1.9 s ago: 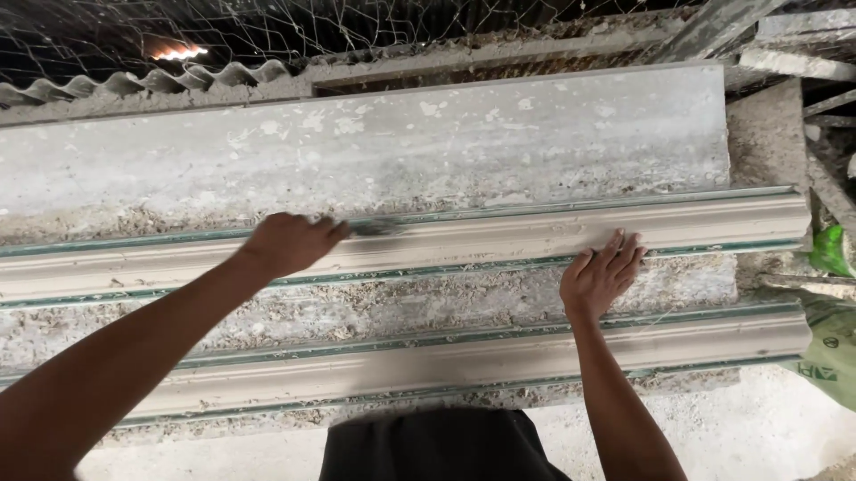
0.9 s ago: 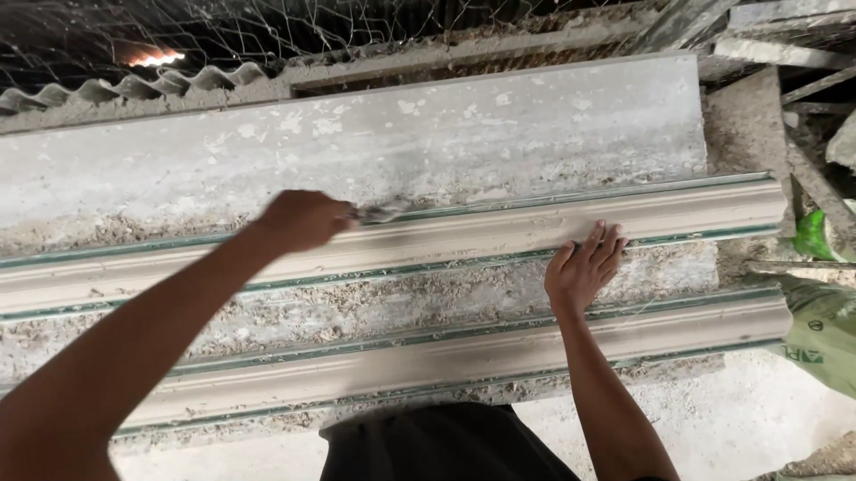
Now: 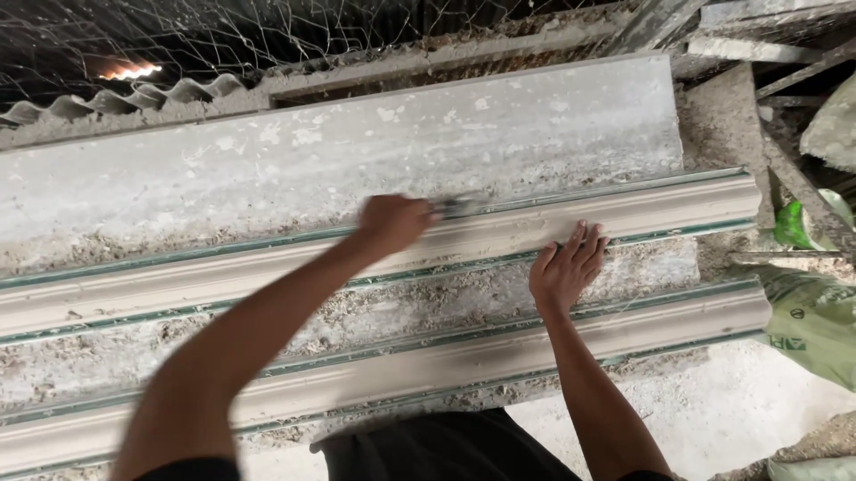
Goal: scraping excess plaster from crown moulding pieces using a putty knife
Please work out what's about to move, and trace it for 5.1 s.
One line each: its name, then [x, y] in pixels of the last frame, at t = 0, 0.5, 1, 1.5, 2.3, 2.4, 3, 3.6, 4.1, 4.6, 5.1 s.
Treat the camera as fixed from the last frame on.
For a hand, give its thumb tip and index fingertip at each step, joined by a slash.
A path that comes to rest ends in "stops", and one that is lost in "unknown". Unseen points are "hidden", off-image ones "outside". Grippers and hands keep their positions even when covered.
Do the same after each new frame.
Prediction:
putty knife with metal blade: [441, 208] [389, 231] [407, 226] [447, 216] [480, 203] [438, 202] [462, 210] [521, 214] [535, 224] [567, 216] [511, 208]
left hand: [432, 221]/[418, 220] [355, 238]/[374, 224] [380, 234]/[387, 230] [419, 223]/[423, 220] [466, 212]/[458, 215] [424, 218]/[417, 216] [434, 226]/[455, 207] [499, 220]/[507, 211] [506, 233]/[519, 224] [537, 223]/[547, 218] [504, 221]/[491, 214]
right hand: [556, 241]/[582, 221] [553, 242]/[580, 221] [553, 242]/[580, 221] [550, 237]/[577, 218] [545, 239]/[570, 216] [543, 240]/[572, 219] [542, 241]/[573, 221] [603, 258]/[609, 235] [671, 244]/[695, 215] stops

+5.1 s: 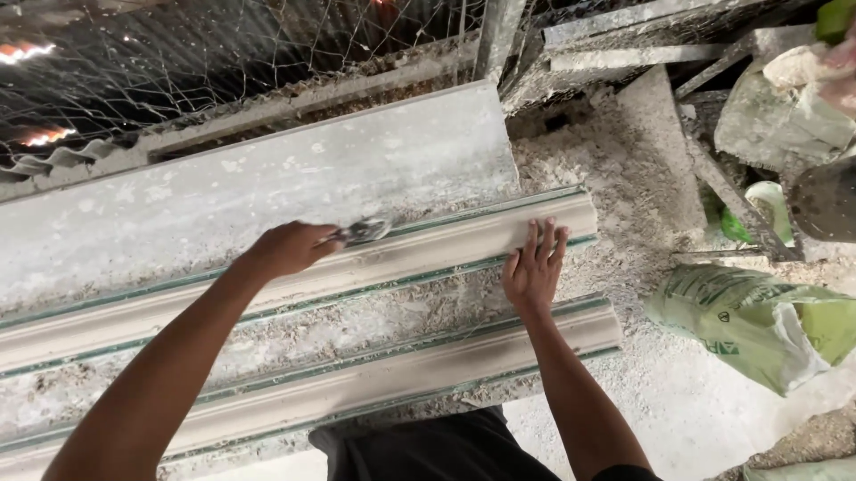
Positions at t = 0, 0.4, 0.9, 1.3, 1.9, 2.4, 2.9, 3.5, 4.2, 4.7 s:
putty knife with metal blade: [350, 234] [429, 219] [450, 204] [419, 232] [483, 217] [549, 202] [574, 193] [487, 199] [492, 169] [486, 151]
left hand: [337, 248]/[336, 241] [417, 238]/[418, 221] [438, 217]/[437, 209] [387, 244]/[406, 227] [462, 225]/[457, 231] [528, 206]/[523, 214] [557, 201]/[552, 211] [475, 209]/[475, 204] [483, 182]/[470, 187] [473, 166]/[478, 156]
right hand: [516, 250]/[532, 220] [519, 248]/[533, 221] [515, 246]/[532, 219] [514, 250]/[531, 225] [511, 249]/[527, 221] [514, 247]/[530, 219] [509, 250]/[524, 224] [514, 245]/[531, 219] [510, 245]/[526, 220] [501, 241]/[519, 211]

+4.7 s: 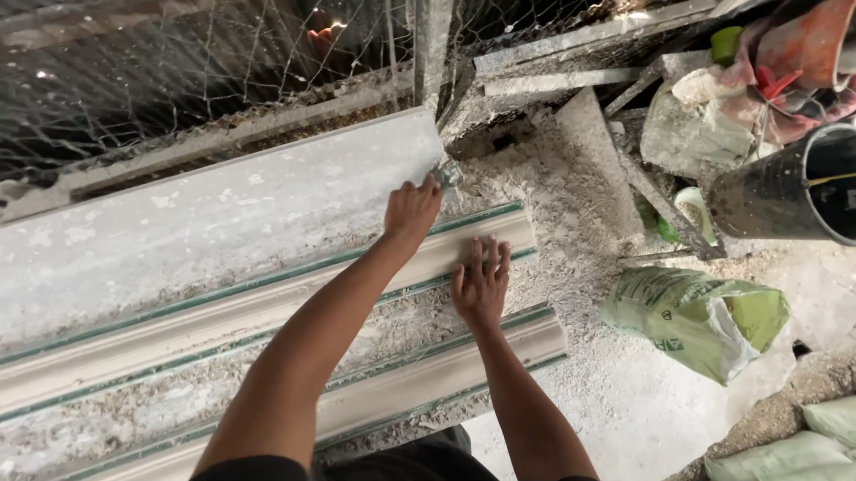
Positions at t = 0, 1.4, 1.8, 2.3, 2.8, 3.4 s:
putty knife with metal blade: [437, 182] outside outside outside outside outside
left hand: [426, 197]/[430, 188] outside outside outside outside outside
right hand: [460, 268]/[473, 238] outside outside outside outside outside

